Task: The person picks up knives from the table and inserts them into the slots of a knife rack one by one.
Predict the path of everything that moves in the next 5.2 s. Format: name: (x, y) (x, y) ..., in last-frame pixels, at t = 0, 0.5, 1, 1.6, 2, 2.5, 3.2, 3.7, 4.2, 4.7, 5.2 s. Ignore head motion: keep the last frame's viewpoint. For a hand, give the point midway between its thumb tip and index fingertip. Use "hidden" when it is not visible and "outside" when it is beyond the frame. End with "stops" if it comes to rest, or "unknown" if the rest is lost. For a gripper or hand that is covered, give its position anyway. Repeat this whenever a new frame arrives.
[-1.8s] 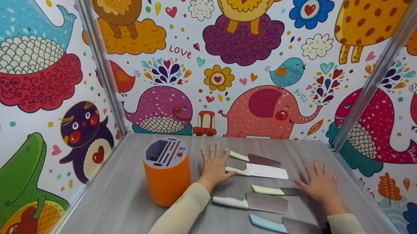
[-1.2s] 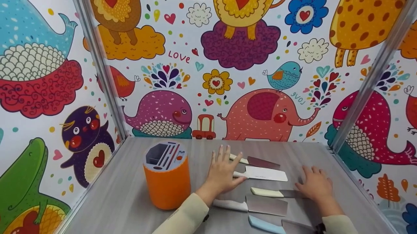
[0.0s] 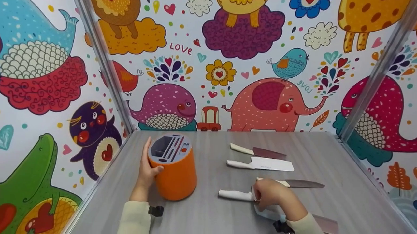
knife with light blue handle: (296, 220) (298, 218) (296, 216) (275, 205) (280, 195) (263, 189) (242, 198) (238, 195) (221, 188) (192, 174) (163, 166)
left hand: (156, 152) (164, 152) (165, 152) (164, 152) (152, 151) (178, 163) (247, 190) (245, 189) (231, 179) (196, 166) (157, 154)
right hand: (261, 208) (261, 213) (260, 213) (253, 194) (268, 182) (269, 175) (246, 187) (241, 176) (234, 150) (198, 168) (191, 169)

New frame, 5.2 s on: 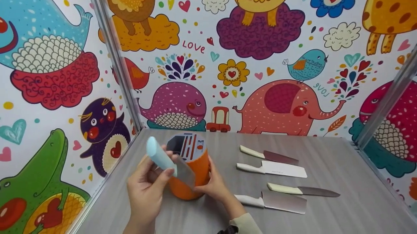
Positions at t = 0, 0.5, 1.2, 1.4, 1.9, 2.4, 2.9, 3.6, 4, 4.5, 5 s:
knife with light blue handle: (175, 169) (157, 149) (178, 136) (180, 135) stops
left hand: (169, 157) (144, 152) (177, 130) (183, 132) (183, 129) unknown
right hand: (200, 171) (199, 172) (198, 173) (198, 174) (199, 173) (199, 173) (198, 174) (199, 173) (207, 177) (238, 191) (251, 203)

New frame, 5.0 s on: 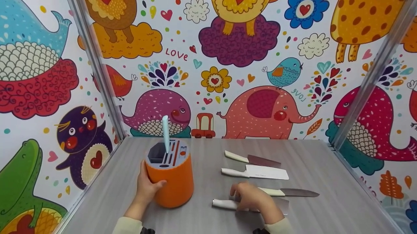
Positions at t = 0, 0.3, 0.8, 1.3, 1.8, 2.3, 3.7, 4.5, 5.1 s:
steel cleaver with white handle: (250, 205) (250, 206) (247, 205) (244, 194) (243, 184) (236, 183) (202, 206) (192, 199) (180, 189)
left hand: (161, 168) (162, 169) (161, 169) (161, 169) (159, 165) (143, 160) (207, 185) (191, 178) (176, 166)
right hand: (236, 207) (235, 208) (234, 206) (232, 192) (234, 178) (231, 176) (198, 198) (220, 171) (204, 168)

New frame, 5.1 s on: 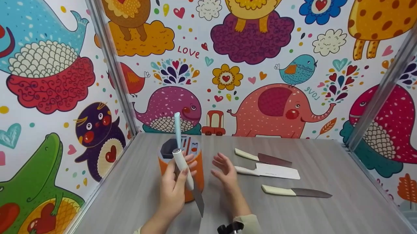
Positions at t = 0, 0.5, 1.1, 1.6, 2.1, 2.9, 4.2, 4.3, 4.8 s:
steel cleaver with white handle: (192, 184) (182, 173) (187, 136) (186, 133) (185, 128) (188, 139) stops
left hand: (187, 162) (174, 150) (180, 117) (185, 113) (183, 108) (192, 122) (167, 162) (169, 164) (170, 166)
right hand: (214, 165) (199, 171) (197, 171) (197, 170) (198, 172) (197, 173) (196, 176) stops

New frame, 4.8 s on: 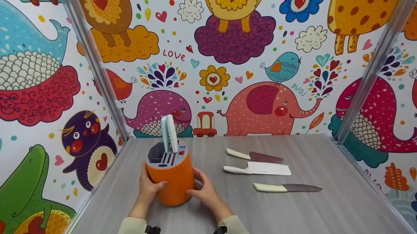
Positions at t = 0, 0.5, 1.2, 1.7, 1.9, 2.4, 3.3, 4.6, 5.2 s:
long knife with cream handle: (285, 188) (285, 188) (285, 188) (286, 188) (285, 188) (283, 186) (252, 180) (219, 190) (209, 195)
left hand: (161, 170) (161, 170) (162, 170) (161, 170) (161, 170) (161, 170) (160, 171) (196, 180) (204, 181)
right hand: (188, 180) (205, 174) (264, 186) (270, 190) (270, 190) (267, 187) (243, 175) (216, 186) (205, 193)

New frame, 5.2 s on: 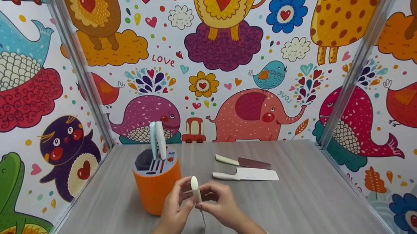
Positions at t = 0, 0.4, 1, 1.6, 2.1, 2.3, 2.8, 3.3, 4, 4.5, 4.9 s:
long knife with cream handle: (199, 203) (197, 204) (188, 197) (171, 194) (160, 187) (147, 181) (137, 170) (133, 157) (142, 140) (140, 139) (144, 135)
left hand: (194, 189) (199, 191) (188, 185) (169, 178) (148, 170) (133, 166) (113, 158) (105, 145) (122, 128) (120, 127) (128, 122)
right hand: (195, 201) (193, 200) (202, 189) (190, 177) (177, 184) stops

